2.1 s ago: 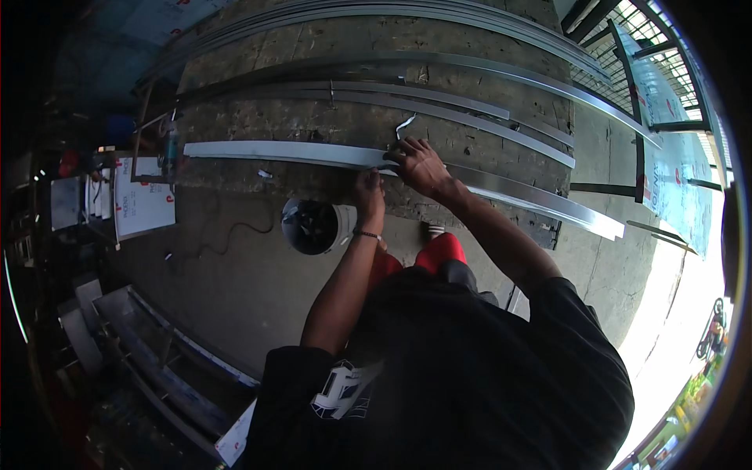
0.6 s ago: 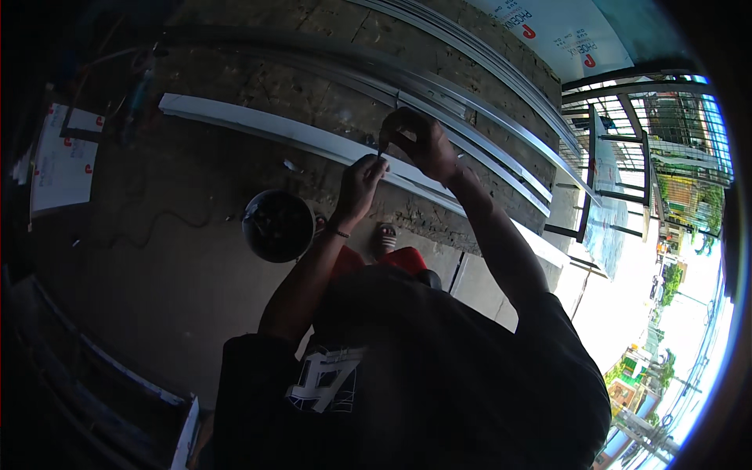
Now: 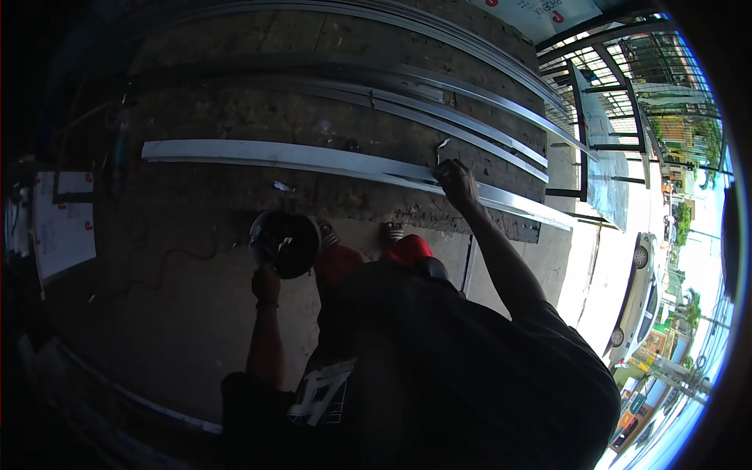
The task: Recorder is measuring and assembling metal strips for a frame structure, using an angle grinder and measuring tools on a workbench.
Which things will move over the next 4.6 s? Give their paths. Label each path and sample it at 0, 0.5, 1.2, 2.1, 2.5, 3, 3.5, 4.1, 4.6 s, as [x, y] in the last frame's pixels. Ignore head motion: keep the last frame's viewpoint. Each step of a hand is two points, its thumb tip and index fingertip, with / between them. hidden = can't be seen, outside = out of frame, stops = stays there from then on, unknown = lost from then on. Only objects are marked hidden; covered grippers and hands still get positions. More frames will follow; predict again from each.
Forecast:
small cutter blade: hidden hidden hidden [484, 175] [484, 173] [480, 170] [481, 171] [480, 172] [458, 173]
small dark tape measure: [444, 173] [385, 187] [443, 194] [499, 171] [500, 171] [499, 170] [499, 170] [499, 171] [481, 180]
left hand: [273, 263]/[270, 263] [286, 239]/[286, 239] [266, 266]/[263, 264] [489, 180]/[481, 174] [487, 178]/[481, 175] [483, 172]/[477, 170] [484, 174]/[477, 172] [483, 175]/[478, 172] [463, 172]/[456, 171]
right hand: [436, 169]/[440, 166] [376, 194]/[377, 190] [438, 193]/[439, 190] [501, 166]/[501, 166] [501, 166]/[501, 166] [500, 166]/[500, 165] [500, 166]/[500, 166] [500, 167]/[500, 167] [478, 181]/[481, 177]

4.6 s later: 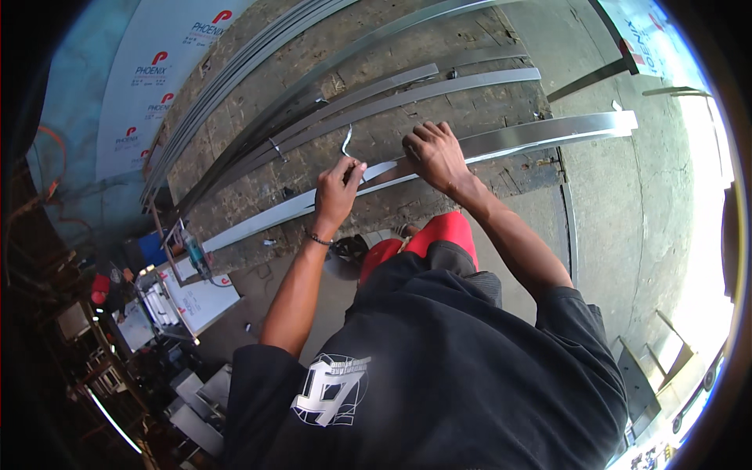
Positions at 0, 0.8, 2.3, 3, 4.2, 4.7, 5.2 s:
small cutter blade: [361, 168] [340, 220] [266, 230] hidden hidden hidden hidden
small dark tape measure: [414, 146] [419, 153] [389, 156] [389, 149] [276, 209] [276, 205] [235, 211]
long peeled strip of white film: [370, 179] [336, 207] [285, 220] [207, 266] hidden hidden hidden
left hand: [365, 163]/[359, 166] [339, 217]/[339, 221] [261, 224]/[269, 223] [172, 293]/[175, 289] [349, 270]/[352, 272] [318, 266]/[316, 262] [271, 223]/[264, 220]
right hand: [409, 149]/[411, 142] [417, 152]/[414, 147] [377, 179]/[377, 151] [384, 172]/[382, 141] [278, 215]/[274, 213] [280, 209]/[278, 210] [240, 218]/[235, 216]

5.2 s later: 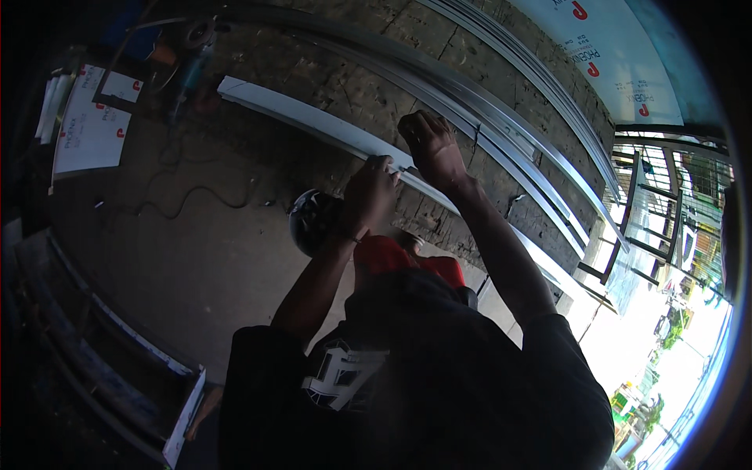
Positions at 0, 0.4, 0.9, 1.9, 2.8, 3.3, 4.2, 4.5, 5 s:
long steel channel with white protective film: [441, 188] [438, 190] [440, 196] [462, 215] [490, 234] [498, 243] [481, 241] [482, 244] [502, 245]
small cutter blade: hidden hidden hidden [421, 233] [462, 266] [462, 281] [461, 283] [465, 283] [475, 283]
small dark tape measure: [412, 127] [455, 179] [471, 204] [531, 248] [546, 270] [560, 295] [553, 310] [549, 312] [543, 297]
left hand: [399, 170]/[391, 156] [408, 165]/[398, 163] [399, 165]/[390, 166] [426, 231]/[419, 236] [468, 263]/[461, 270] [466, 279]/[459, 284] [467, 282]/[459, 286] [470, 281]/[462, 286] [480, 281]/[472, 285]
right hand: [406, 137]/[404, 128] [445, 187]/[450, 171] [456, 208]/[463, 196] [521, 254]/[534, 241] [540, 271]/[544, 265] [557, 290]/[560, 287] [566, 307]/[564, 301] [560, 307]/[556, 304] [545, 290]/[546, 290]

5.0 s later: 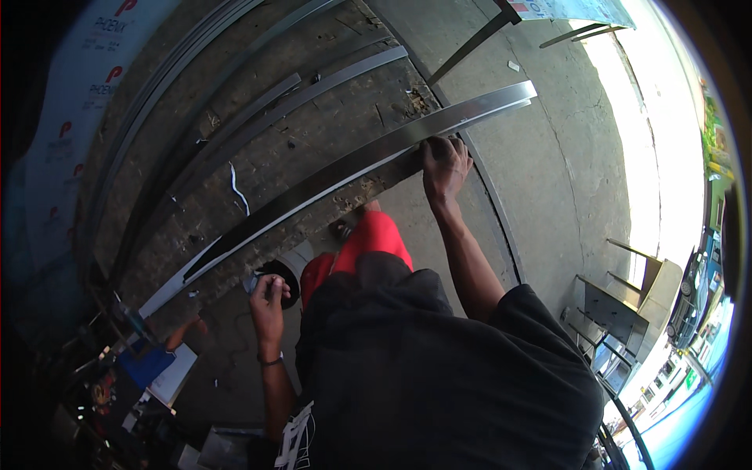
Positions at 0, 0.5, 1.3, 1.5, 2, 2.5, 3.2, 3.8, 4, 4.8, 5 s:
small cutter blade: [277, 281] [267, 302] [296, 300] [343, 240] [429, 151] [424, 155] [409, 167] [353, 247] [326, 264] [301, 287] [301, 286]
small dark tape measure: [437, 149] [434, 149] [436, 145] [445, 148] [470, 136] [460, 138] [425, 150] [431, 147] [439, 140] stops
left hand: [278, 274]/[284, 280] [266, 297]/[274, 301] [284, 290]/[286, 293] [336, 247]/[336, 243] [432, 151]/[436, 153] [422, 147]/[424, 144] [411, 161]/[414, 162] [356, 251]/[363, 252] [329, 268]/[335, 267] [305, 290]/[310, 289] [305, 290]/[310, 289]
right hand: [426, 141]/[432, 135] [424, 138]/[435, 131] [423, 134]/[430, 131] [434, 146]/[437, 141] [460, 135]/[457, 128] [451, 137]/[448, 132] [421, 150]/[415, 141] [421, 133]/[427, 133] [424, 127]/[431, 129] [427, 129]/[436, 129] [426, 122]/[434, 127]

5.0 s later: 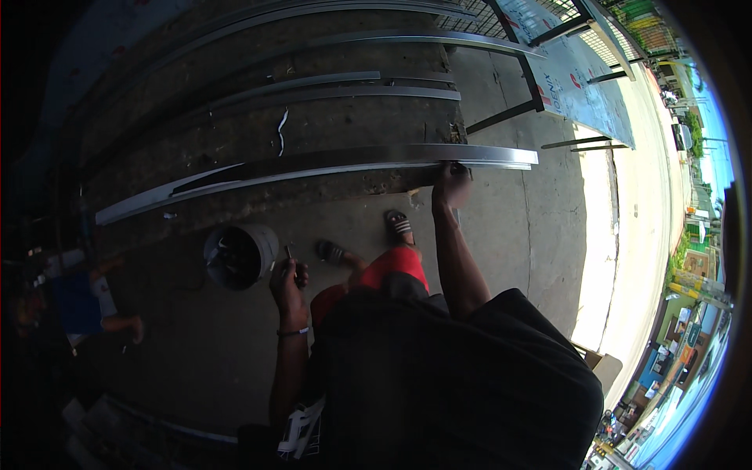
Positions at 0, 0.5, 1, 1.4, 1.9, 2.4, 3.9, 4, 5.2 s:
small cutter blade: [288, 251] [276, 256] [346, 223] [426, 181] [432, 175] [424, 174] [443, 155] [442, 154] [440, 180]
left hand: [290, 256]/[295, 258] [280, 260]/[285, 262] [341, 227]/[344, 231] [424, 182]/[424, 189] [433, 176]/[434, 183] [425, 172]/[426, 179] [441, 160]/[438, 164] [439, 160]/[436, 165] [436, 180]/[437, 184]
right hand: [450, 155]/[453, 163] [449, 155]/[450, 162] [449, 166]/[454, 160] [442, 185]/[444, 163] [452, 183]/[448, 169] [453, 169]/[445, 156] [432, 151]/[426, 151] [432, 151]/[426, 151] [438, 156]/[423, 156]

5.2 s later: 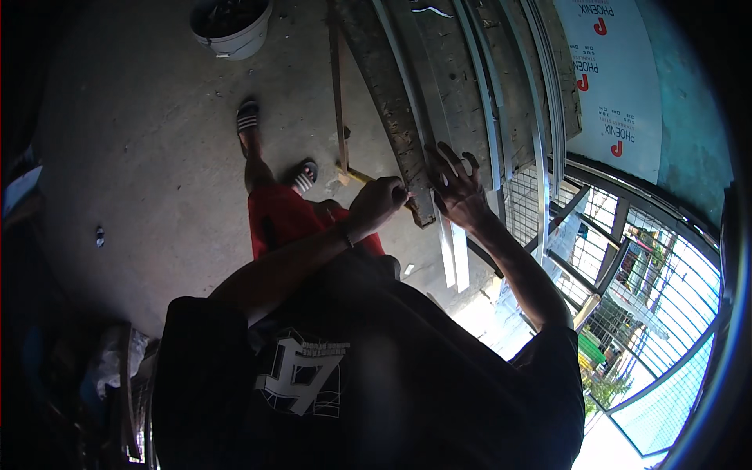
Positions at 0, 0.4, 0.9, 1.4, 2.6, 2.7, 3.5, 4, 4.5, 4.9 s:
small cutter blade: [410, 195] [407, 187] [406, 172] [432, 189] [431, 186] [431, 184] [435, 181] [431, 178] [427, 177] [410, 193]
small dark tape measure: hidden hidden hidden hidden [452, 188] [451, 187] [450, 182] [450, 181] [440, 151] [441, 147]
left hand: [410, 189]/[402, 193] [404, 183]/[392, 189] [401, 174]/[395, 183] [429, 186]/[422, 190] [431, 179]/[433, 186] [430, 178]/[433, 186] [435, 171]/[437, 184] [427, 165]/[432, 177] [427, 172]/[428, 177] [412, 187]/[410, 195]
right hand: [437, 184]/[433, 167] [432, 187]/[427, 172] [440, 168]/[443, 162] [438, 153]/[440, 146] [441, 181]/[453, 164] [440, 182]/[453, 164] [440, 176]/[452, 164] [440, 179]/[448, 166] [430, 166]/[430, 151] [426, 157]/[428, 150]

